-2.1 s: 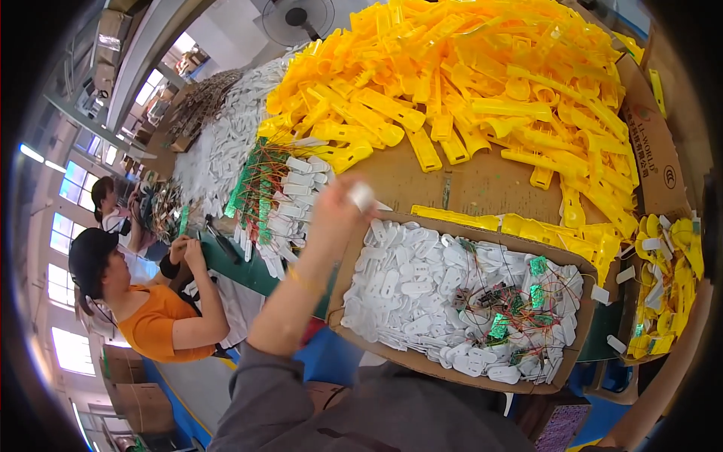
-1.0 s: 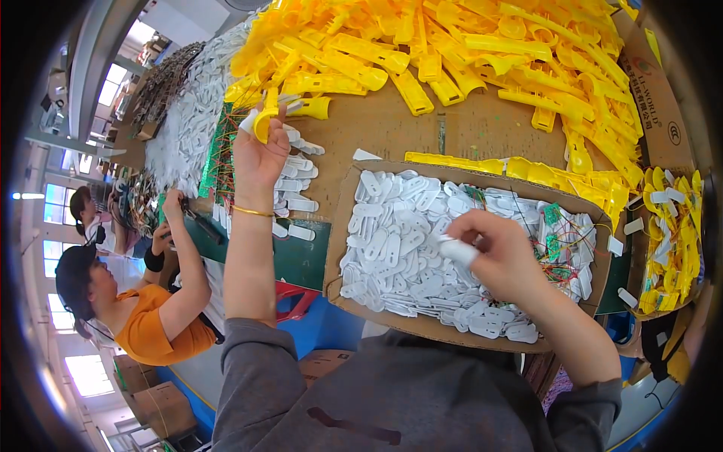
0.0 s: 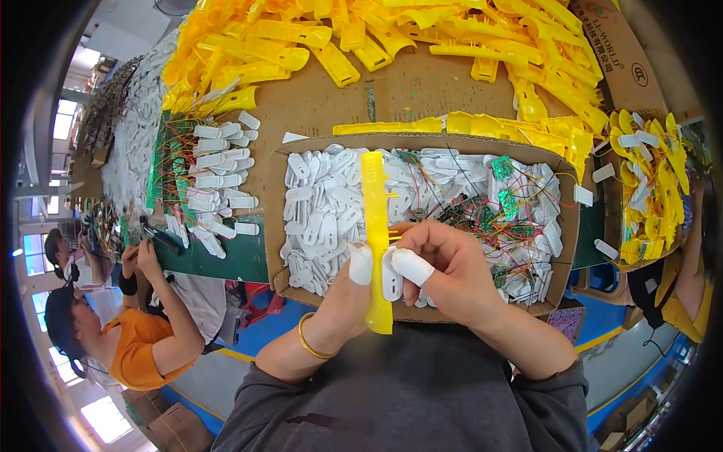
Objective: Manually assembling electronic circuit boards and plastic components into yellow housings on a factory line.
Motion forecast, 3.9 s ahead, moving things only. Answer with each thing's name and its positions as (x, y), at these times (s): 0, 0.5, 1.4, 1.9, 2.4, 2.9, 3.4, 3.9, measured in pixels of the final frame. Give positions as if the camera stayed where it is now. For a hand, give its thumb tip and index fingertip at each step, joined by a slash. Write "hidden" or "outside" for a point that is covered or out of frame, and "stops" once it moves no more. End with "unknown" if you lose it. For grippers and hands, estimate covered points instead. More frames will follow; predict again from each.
yellow plastic housing: (376, 237) (314, 234) (279, 263) (385, 225) (411, 220) (475, 234) (437, 205) (432, 204)
white oval plastic plate: (391, 275) (326, 256) (334, 302) (370, 272) (390, 258) (422, 280) (389, 240) (384, 234)
green circuit board with wires: (407, 157) (404, 154) (417, 261) (393, 277) (413, 268) (419, 267) (428, 267) (416, 260)
left hand: (369, 247)/(407, 235) (345, 264)/(355, 226) (382, 295)/(355, 252) (352, 250)/(405, 229) (403, 272)/(413, 225) (424, 295)/(430, 234) (405, 265)/(418, 200) (400, 248)/(408, 204)
right hand: (399, 259)/(401, 259) (436, 172)/(418, 159) (443, 299)/(414, 276) (408, 284)/(409, 264) (429, 279)/(418, 258) (433, 291)/(427, 263) (430, 300)/(411, 224) (417, 256)/(400, 214)

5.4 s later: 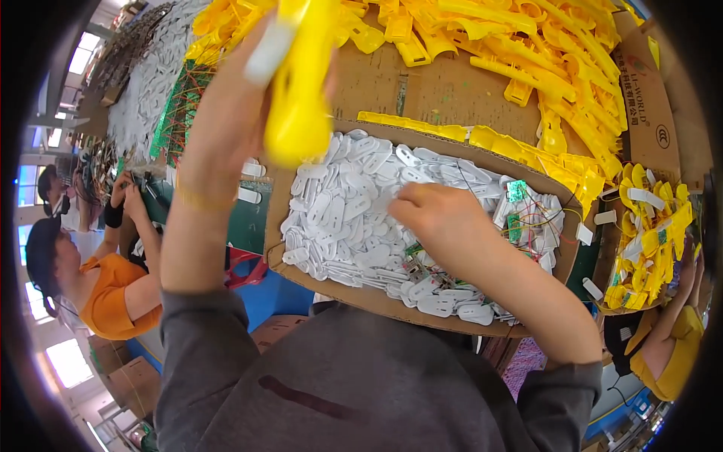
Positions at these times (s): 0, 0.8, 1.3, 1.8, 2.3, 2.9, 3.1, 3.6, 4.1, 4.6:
yellow plastic housing: (303, 79) (384, 237) (284, 228) (267, 278) (300, 252) (343, 236) (374, 230) (387, 228) (398, 230) (403, 222)
white oval plastic plate: hidden (388, 288) (292, 248) (336, 337) (356, 311) (339, 257) (358, 266) (370, 268) (378, 272) (377, 254)
green circuit board with wires: hidden hidden (404, 248) (421, 356) (398, 291) (408, 309) (390, 280) (384, 279) (386, 283) (389, 277)
left hand: (291, 28)/(322, 37) (385, 268)/(409, 229) (316, 250)/(326, 220) (384, 337)/(368, 272) (393, 308)/(385, 258) (358, 249)/(386, 224) (346, 240)/(409, 232) (372, 249)/(405, 245) (386, 253)/(420, 246) (406, 285)/(421, 234)
right hand: (414, 224)/(407, 214) (398, 299)/(401, 294) (433, 277)/(428, 261) (436, 327)/(417, 307) (437, 304)/(420, 267) (415, 313)/(433, 283) (410, 302)/(424, 273) (423, 295)/(415, 275) (434, 301)/(431, 279) (446, 300)/(468, 255)

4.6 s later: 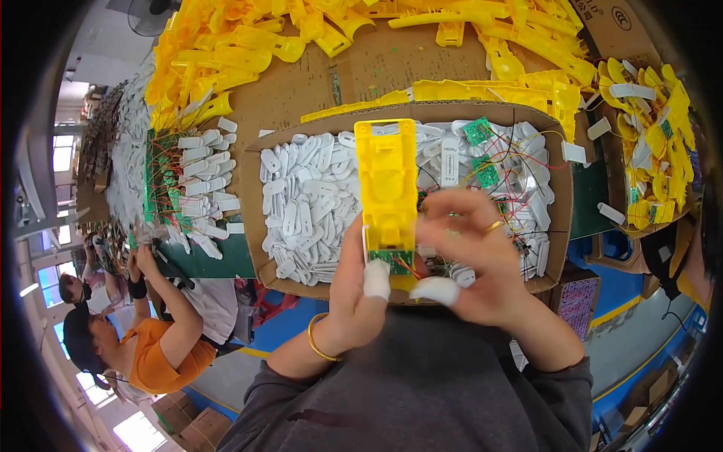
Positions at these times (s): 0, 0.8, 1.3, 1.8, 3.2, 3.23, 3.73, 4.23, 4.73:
yellow plastic housing: (389, 203) (681, 99) (628, 122) stops
yellow plastic housing: hidden hidden (483, 87) (302, 151) (330, 261) (308, 257) (268, 246) (283, 246) (316, 233)
white oval plastic plate: (365, 242) hidden (633, 89) stops
white oval plastic plate: hidden hidden hidden hidden (357, 312) (340, 299) (316, 295) (326, 279) (311, 262)
green circuit board with wires: (391, 262) (673, 96) (616, 122) stops
green circuit board with wires: hidden hidden hidden hidden (387, 234) (387, 234) (418, 249) (379, 241) (356, 308)
left hand: (382, 265)/(385, 209) (354, 217)/(361, 165) (446, 83)/(455, 77) (235, 175)/(238, 143) (380, 318)/(355, 249) (376, 317)/(342, 248) (364, 308)/(323, 247) (366, 277)/(325, 240) (291, 242)/(344, 223)

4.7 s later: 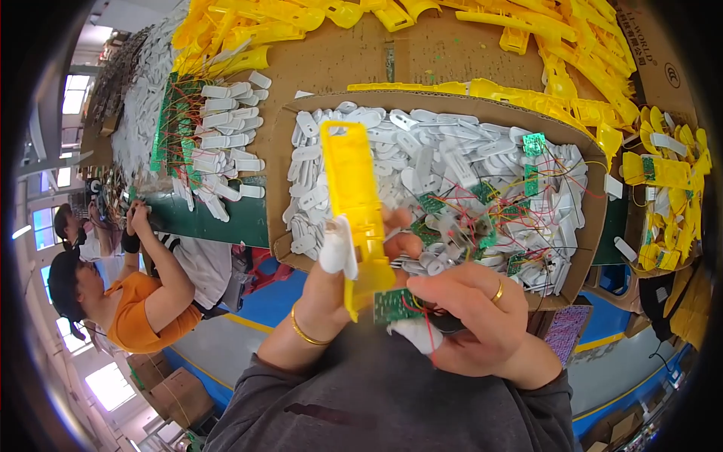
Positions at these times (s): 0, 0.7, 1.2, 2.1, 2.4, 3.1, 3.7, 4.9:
yellow plastic housing: (357, 215) (429, 203) (458, 213) (529, 137) (652, 149) (648, 150) hidden (696, 184)
white oval plastic plate: (347, 246) (401, 241) (408, 260) (447, 186) (609, 124) (616, 136) hidden hidden
green circuit board with wires: (398, 305) (419, 252) (423, 272) (476, 209) (621, 159) (618, 160) hidden (689, 190)
left hand: (330, 222)/(387, 209) (410, 246)/(421, 204) (423, 282)/(425, 205) (410, 194)/(437, 160) (502, 256)/(517, 189) (455, 220)/(461, 192) (427, 220)/(438, 179) (465, 301)/(460, 210)
right hand: (407, 313)/(418, 275) (435, 270)/(437, 250) (436, 283)/(426, 258) (485, 226)/(485, 157) (619, 168)/(584, 104) (615, 163)/(599, 121) unknown

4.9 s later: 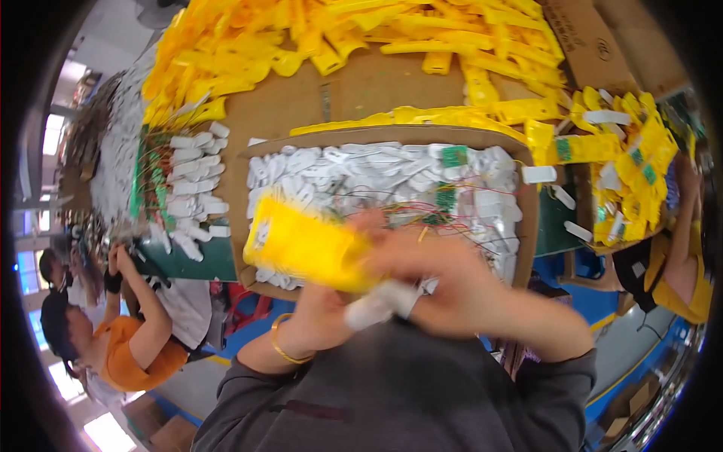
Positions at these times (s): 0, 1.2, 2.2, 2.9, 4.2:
yellow plastic housing: (314, 246) (282, 253) (241, 256) (256, 258) (315, 228)
white oval plastic plate: hidden (299, 293) (259, 278) (304, 304) (310, 266)
green circuit board with wires: hidden (319, 219) (316, 195) (338, 263) (318, 271)
left hand: (391, 303)/(375, 228) (299, 277)/(304, 247) (284, 271)/(275, 260) (344, 297)/(312, 252) (295, 251)/(338, 236)
right hand: (393, 290)/(369, 258) (326, 309)/(327, 304) (336, 200)/(321, 188) (362, 273)/(350, 248) (353, 278)/(330, 259)

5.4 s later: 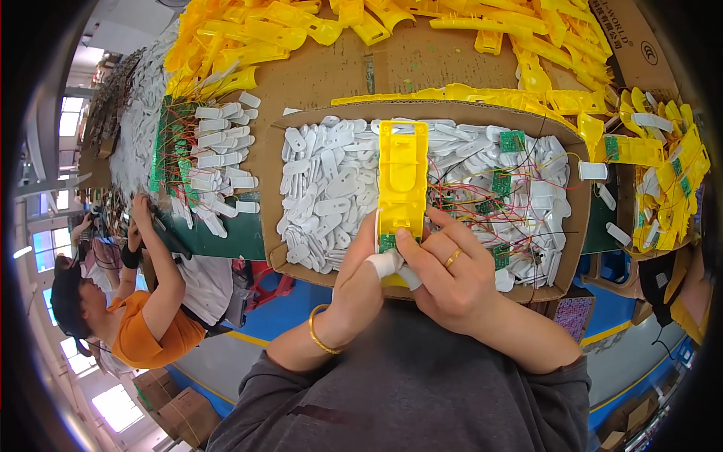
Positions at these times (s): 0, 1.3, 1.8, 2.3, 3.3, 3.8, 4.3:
yellow plastic housing: (401, 198) (395, 178) (472, 159) (677, 120) stops
yellow plastic housing: hidden hidden hidden hidden (284, 221) (374, 238) (386, 236)
white oval plastic plate: (376, 232) (362, 220) (439, 196) hidden hidden hidden hidden
green circuit board with wires: (389, 243) (387, 234) (446, 218) (672, 120) stops
left hand: (393, 256)/(400, 202) (341, 198)/(404, 182) (376, 207)/(403, 177) (485, 75)/(479, 69) (318, 247)/(300, 210) (356, 238)/(401, 226) (384, 250)/(407, 229)
right hand: (414, 263)/(402, 238) (406, 249)/(383, 212) (467, 220)/(451, 170) (638, 189)/(648, 149) (383, 252)/(375, 238) (418, 260)/(411, 269) (404, 277)/(409, 284)

